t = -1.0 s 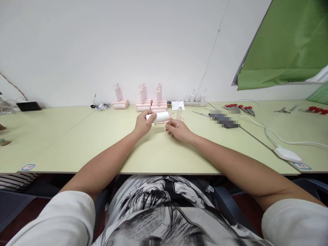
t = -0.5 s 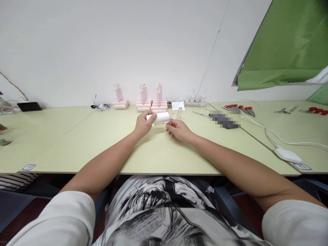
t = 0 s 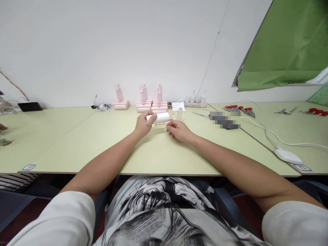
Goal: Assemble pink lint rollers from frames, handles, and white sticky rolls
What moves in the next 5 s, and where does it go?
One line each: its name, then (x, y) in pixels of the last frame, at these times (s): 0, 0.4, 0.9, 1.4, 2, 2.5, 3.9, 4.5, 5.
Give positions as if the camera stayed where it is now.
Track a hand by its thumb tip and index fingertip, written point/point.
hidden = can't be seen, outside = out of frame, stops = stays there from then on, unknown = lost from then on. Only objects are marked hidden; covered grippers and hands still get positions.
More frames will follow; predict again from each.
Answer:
white sticky roll: (159, 118) (160, 120) (161, 121) (164, 129) (160, 127) (165, 123) stops
pink roller frame: (162, 124) (163, 123) (163, 122) (164, 121) (165, 121) (165, 118) (164, 118) stops
left hand: (156, 115)/(154, 118) (157, 116)/(155, 119) (158, 117)/(156, 120) (165, 135)/(160, 132) (160, 130)/(156, 125) (156, 126)/(159, 120) (162, 130)/(158, 118) (160, 129)/(158, 119) (162, 131)/(160, 126)
right hand: (167, 128)/(168, 130) (168, 126)/(170, 128) (169, 126)/(170, 128) (173, 127)/(171, 128) (175, 124)/(173, 123) (182, 119)/(181, 117) (171, 127)/(170, 127) (171, 127)/(171, 128) (171, 125)/(170, 125)

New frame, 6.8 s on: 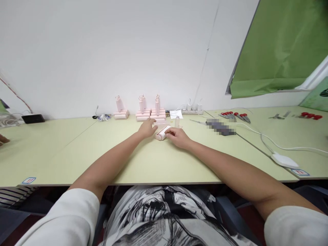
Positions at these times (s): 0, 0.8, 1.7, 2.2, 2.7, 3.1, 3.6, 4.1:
pink roller frame: (158, 117) (160, 116) (154, 117) (157, 131) (158, 131) (158, 131) (158, 135) (155, 134)
clear handle with pink loop: (157, 105) (158, 103) (145, 99) (147, 119) (144, 124) hidden hidden hidden
translucent pink roller cover: (159, 121) hidden (155, 121) (164, 132) stops
left hand: (156, 126)/(156, 122) (161, 115)/(160, 110) (150, 113)/(152, 105) (155, 126)/(154, 118) (157, 132)/(156, 124) (156, 131)/(156, 129) (159, 134)/(154, 141) (157, 132)/(149, 139)
right hand: (167, 135)/(165, 136) (165, 137)/(162, 138) (161, 145)/(156, 141) (160, 138)/(158, 134) (162, 134)/(161, 129) (162, 134)/(162, 128) (163, 136)/(162, 130) (164, 133)/(163, 127)

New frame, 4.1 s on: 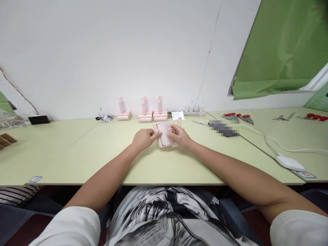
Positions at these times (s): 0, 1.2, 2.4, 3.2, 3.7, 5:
clear handle tube: (179, 123) (179, 123) (198, 119) stops
pink roller frame: (158, 135) (145, 121) (146, 125) (149, 130) (153, 129) (159, 139)
white sticky roll: (166, 134) (149, 116) (152, 120) (154, 127) (157, 127) (159, 134)
translucent pink roller cover: (167, 133) (150, 116) (153, 119) (166, 128) hidden hidden
left hand: (160, 133)/(151, 140) (143, 118)/(143, 130) (147, 121)/(144, 132) (152, 125)/(145, 136) (154, 126)/(149, 136) (156, 133)/(150, 133)

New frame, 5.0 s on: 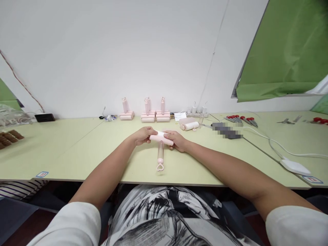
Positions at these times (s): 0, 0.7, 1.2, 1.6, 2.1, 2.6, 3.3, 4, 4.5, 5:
pink roller frame: (161, 139) (163, 143) stops
clear handle with pink loop: (160, 156) (164, 160) (166, 161) (162, 159) stops
white sticky roll: (161, 134) (161, 135) (154, 130) (157, 133) (158, 134) (158, 134) (158, 136) stops
left hand: (159, 134)/(153, 133) (160, 135)/(157, 132) (149, 124)/(146, 126) (152, 126)/(149, 128) (153, 127)/(150, 129) (152, 128)/(148, 129) (153, 129)/(149, 130) (155, 129)/(151, 131) (155, 130)/(148, 131) (157, 133)/(148, 134)
right hand: (162, 135)/(161, 136) (162, 137)/(160, 135) (163, 141)/(163, 135) (163, 140)/(161, 134) (163, 140)/(160, 136) (163, 140)/(160, 137) (164, 141)/(161, 137) (165, 138)/(162, 135) stops

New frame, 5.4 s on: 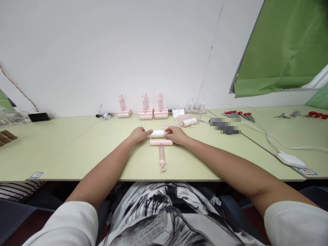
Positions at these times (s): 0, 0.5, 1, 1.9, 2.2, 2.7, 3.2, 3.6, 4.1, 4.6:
pink roller frame: (161, 143) (161, 143) (161, 143) (161, 143) (161, 143) (161, 143) (161, 143) (159, 142) (159, 137) (166, 129)
clear handle with pink loop: (162, 156) (162, 156) (162, 156) (162, 156) (162, 156) (162, 156) (162, 156) (159, 156) (155, 154) (158, 132)
white sticky roll: (158, 134) (158, 134) (158, 132) (155, 127) (143, 125) (145, 126) (149, 125) stops
round pink end cap: hidden (166, 133) (166, 135) hidden hidden hidden hidden hidden hidden (163, 140)
left hand: (153, 131)/(146, 135) (152, 133)/(147, 135) (152, 131)/(147, 133) (148, 121)/(146, 125) (137, 118)/(137, 121) (143, 123)/(144, 119) (147, 130)/(144, 116) (148, 137)/(147, 137) (152, 135)/(150, 138) (161, 135)/(158, 138)
right hand: (166, 136)/(165, 133) (168, 135)/(165, 134) (169, 135)/(165, 135) (167, 132)/(164, 130) (170, 128)/(167, 127) (170, 131)/(166, 130) (168, 132)/(164, 131) (161, 141)/(160, 140) (161, 137)/(165, 140) (165, 126)/(169, 129)

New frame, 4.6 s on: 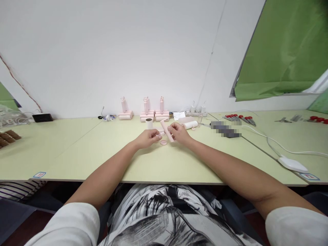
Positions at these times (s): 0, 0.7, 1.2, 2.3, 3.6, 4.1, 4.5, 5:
pink roller frame: (167, 131) (165, 141) (165, 138) (167, 131) (160, 135) stops
round pink end cap: (163, 143) (163, 143) (163, 143) (163, 143) (163, 143) (162, 142) (162, 142) (160, 152)
left hand: (162, 137)/(159, 140) (167, 142)/(168, 144) (168, 139)/(167, 143) (155, 138)/(150, 139) stops
right hand: (166, 128)/(170, 131) (163, 141)/(159, 138) (163, 137)/(159, 137) (168, 133)/(170, 134) (164, 135)/(162, 137) (163, 144)/(161, 145) (163, 142)/(164, 139) (164, 143)/(161, 143)

